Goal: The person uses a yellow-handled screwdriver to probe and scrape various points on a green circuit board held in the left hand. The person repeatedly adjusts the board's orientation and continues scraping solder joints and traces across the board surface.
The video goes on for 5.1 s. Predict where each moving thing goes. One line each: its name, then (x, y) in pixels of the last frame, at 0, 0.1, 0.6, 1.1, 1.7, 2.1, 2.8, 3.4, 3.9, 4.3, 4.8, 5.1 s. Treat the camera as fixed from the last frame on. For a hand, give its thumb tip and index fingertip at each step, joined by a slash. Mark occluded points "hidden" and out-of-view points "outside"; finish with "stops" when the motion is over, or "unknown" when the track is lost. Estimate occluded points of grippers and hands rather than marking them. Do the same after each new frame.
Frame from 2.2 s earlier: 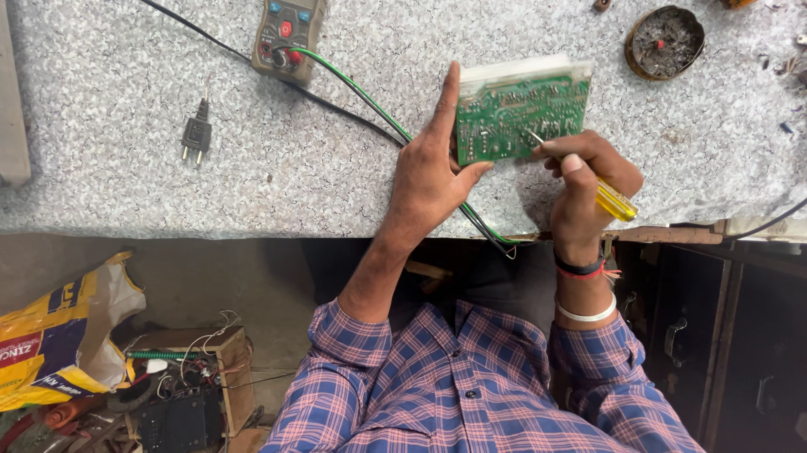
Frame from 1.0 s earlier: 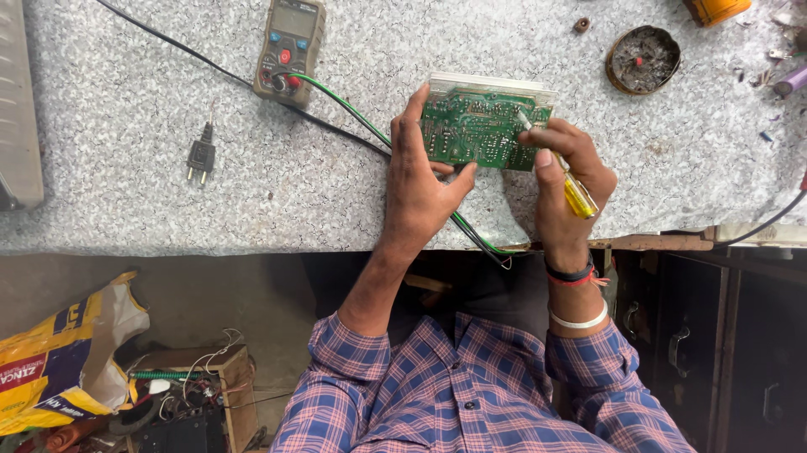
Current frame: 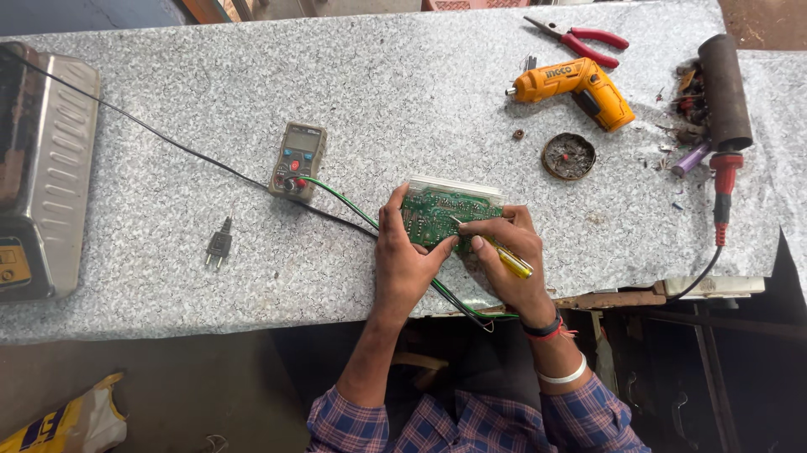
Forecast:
green circuit board: (448, 216) (447, 216) (445, 217) (445, 217) (443, 214) (439, 213) (457, 220) (443, 229) (450, 223) (464, 219) (462, 220) (458, 226)
yellow-handled screwdriver: (497, 250) (497, 250) (492, 248) (492, 249) (489, 243) (484, 241) (509, 245) (490, 258) (501, 246) (521, 234) (519, 237) (514, 246)
left hand: (457, 238)/(404, 181) (457, 239)/(405, 183) (454, 238)/(401, 182) (450, 235)/(402, 180) (446, 232)/(399, 180) (444, 229)/(397, 177) (451, 247)/(413, 188) (436, 252)/(399, 196) (445, 246)/(407, 191) (463, 241)/(423, 186) (462, 245)/(420, 189) (456, 250)/(416, 194)
right hand: (473, 241)/(465, 227) (472, 241)/(465, 226) (471, 240)/(464, 228) (470, 239)/(463, 226) (468, 235)/(460, 222) (462, 229)/(456, 216) (486, 231)/(480, 218) (467, 246)/(465, 233) (480, 234)/(474, 225) (505, 220)/(494, 211) (501, 222)/(491, 214) (493, 232)/(485, 223)

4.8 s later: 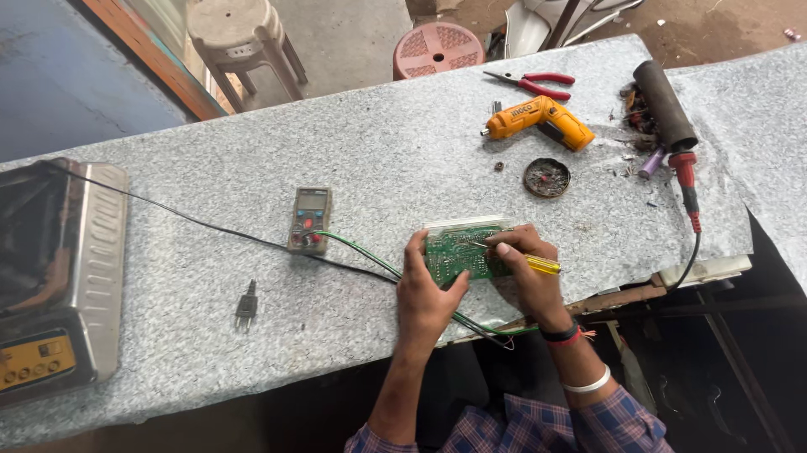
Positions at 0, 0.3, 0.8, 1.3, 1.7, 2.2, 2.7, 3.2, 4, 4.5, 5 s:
green circuit board: (464, 250) (461, 257) (456, 253) (456, 251) (456, 233) (464, 256) (458, 243) (459, 266) (465, 273) (469, 280) (471, 277)
yellow-handled screwdriver: (520, 258) (516, 267) (509, 266) (511, 260) (510, 251) (507, 258) (504, 254) (501, 255) (527, 267) (522, 260) (552, 266)
left hand: (469, 274)/(421, 229) (464, 280)/(417, 234) (456, 276)/(412, 229) (461, 271)/(411, 222) (450, 259)/(431, 197) (460, 250)/(443, 212) (460, 244)/(431, 197) (454, 231)/(438, 221) (446, 238)/(458, 229) (454, 238)/(464, 234) (445, 208)/(466, 234)
right hand: (500, 247)/(489, 241) (495, 257)/(485, 250) (488, 258)/(479, 252) (492, 246)/(484, 239) (492, 238)/(486, 230) (492, 239)/(485, 229) (487, 239)/(477, 230) (482, 241)/(472, 234) (509, 249)/(489, 245) (502, 239)/(481, 242) (533, 247)/(521, 242)

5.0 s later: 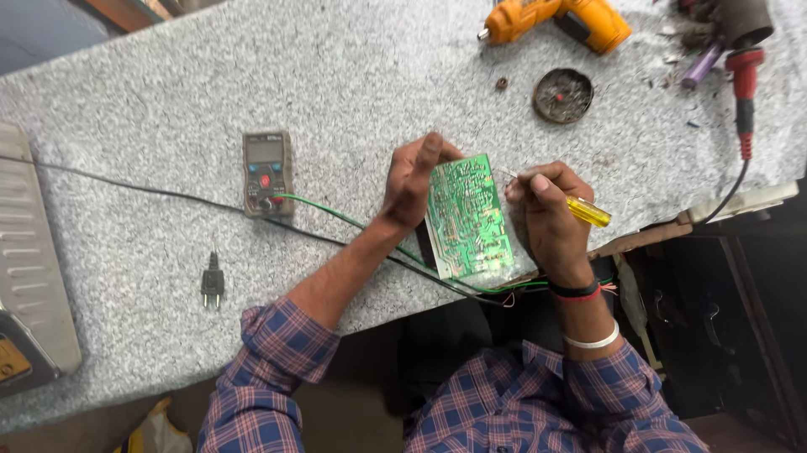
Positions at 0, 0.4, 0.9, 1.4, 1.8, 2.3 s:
yellow-handled screwdriver: (560, 200) (562, 163) (554, 177) (549, 180) (538, 194) (539, 203)
left hand: (435, 138)/(461, 165) (445, 135)/(464, 162) (454, 143)/(452, 171) (456, 145)/(453, 169) (457, 142)/(456, 168) (462, 142)/(451, 170)
right hand: (539, 179)/(525, 173) (572, 143)/(526, 151) (538, 169)/(522, 178) (528, 171)/(513, 183) (511, 194)/(497, 197) (506, 205)/(492, 200)

